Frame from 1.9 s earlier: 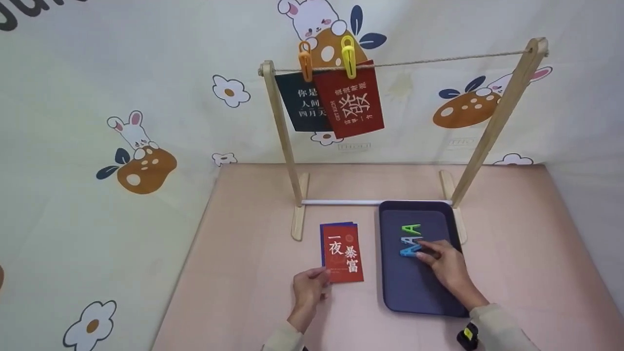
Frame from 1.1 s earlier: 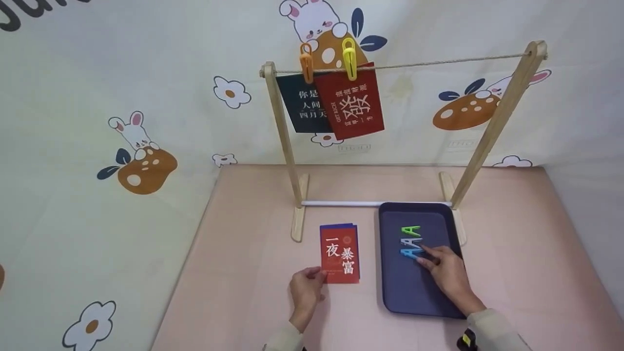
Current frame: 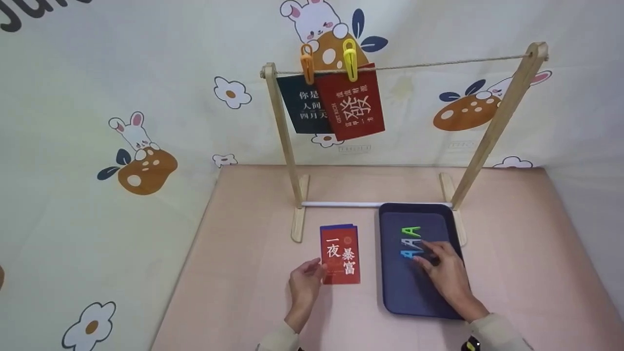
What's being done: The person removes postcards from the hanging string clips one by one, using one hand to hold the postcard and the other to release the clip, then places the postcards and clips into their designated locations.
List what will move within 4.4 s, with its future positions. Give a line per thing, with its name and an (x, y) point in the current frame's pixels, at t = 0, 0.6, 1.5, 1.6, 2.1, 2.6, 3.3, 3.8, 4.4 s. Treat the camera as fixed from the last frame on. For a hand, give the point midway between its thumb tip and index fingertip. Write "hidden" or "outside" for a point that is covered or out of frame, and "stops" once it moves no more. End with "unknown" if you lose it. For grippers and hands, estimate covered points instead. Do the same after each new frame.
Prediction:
left hand: (319, 264) (315, 251) (319, 229) (320, 227) (327, 207) (324, 178) (332, 153) (334, 139) (337, 136)
right hand: (415, 253) (418, 242) (413, 215) (411, 211) (402, 168) (381, 141) (357, 104) (349, 61) (342, 51)

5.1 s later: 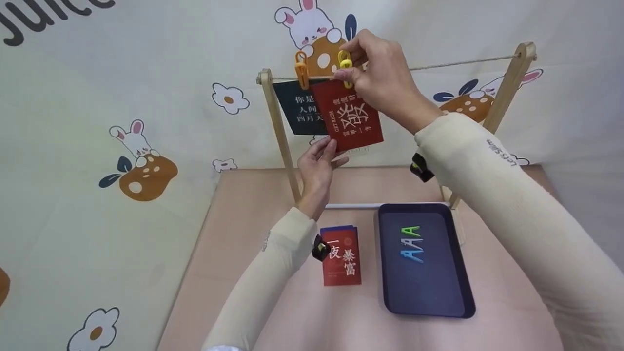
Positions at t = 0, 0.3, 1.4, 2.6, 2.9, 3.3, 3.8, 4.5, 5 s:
red postcard with large 發 character: (349, 114) (349, 116) (354, 140) (338, 193) (335, 210) (334, 226) (339, 246) (339, 258) (340, 258)
yellow clip: (346, 68) (348, 72) (379, 69) (390, 152) (389, 177) (392, 201) (405, 234) (412, 262) (412, 263)
left hand: (332, 141) (331, 142) (331, 168) (318, 220) (316, 236) (315, 251) (320, 266) (319, 280) (319, 279)
right hand: (335, 64) (340, 67) (378, 64) (393, 155) (391, 182) (394, 205) (408, 236) (414, 262) (417, 264)

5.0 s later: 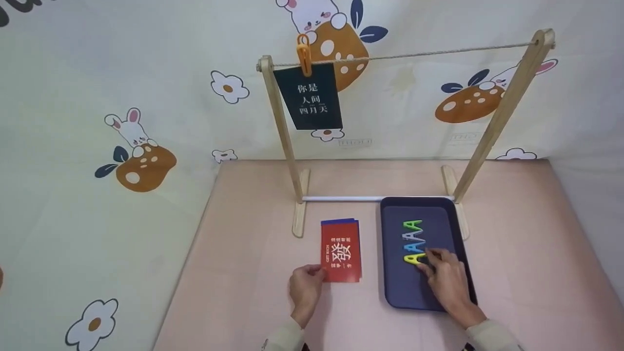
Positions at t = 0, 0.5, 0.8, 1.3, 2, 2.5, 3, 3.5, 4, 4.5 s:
left hand: (319, 273) (319, 271) (318, 269) (313, 265) (310, 226) (315, 191) (314, 160) (311, 141) (310, 131) (309, 133)
right hand: (419, 259) (420, 260) (416, 260) (414, 257) (389, 230) (369, 206) (350, 158) (322, 94) (307, 53) (299, 44)

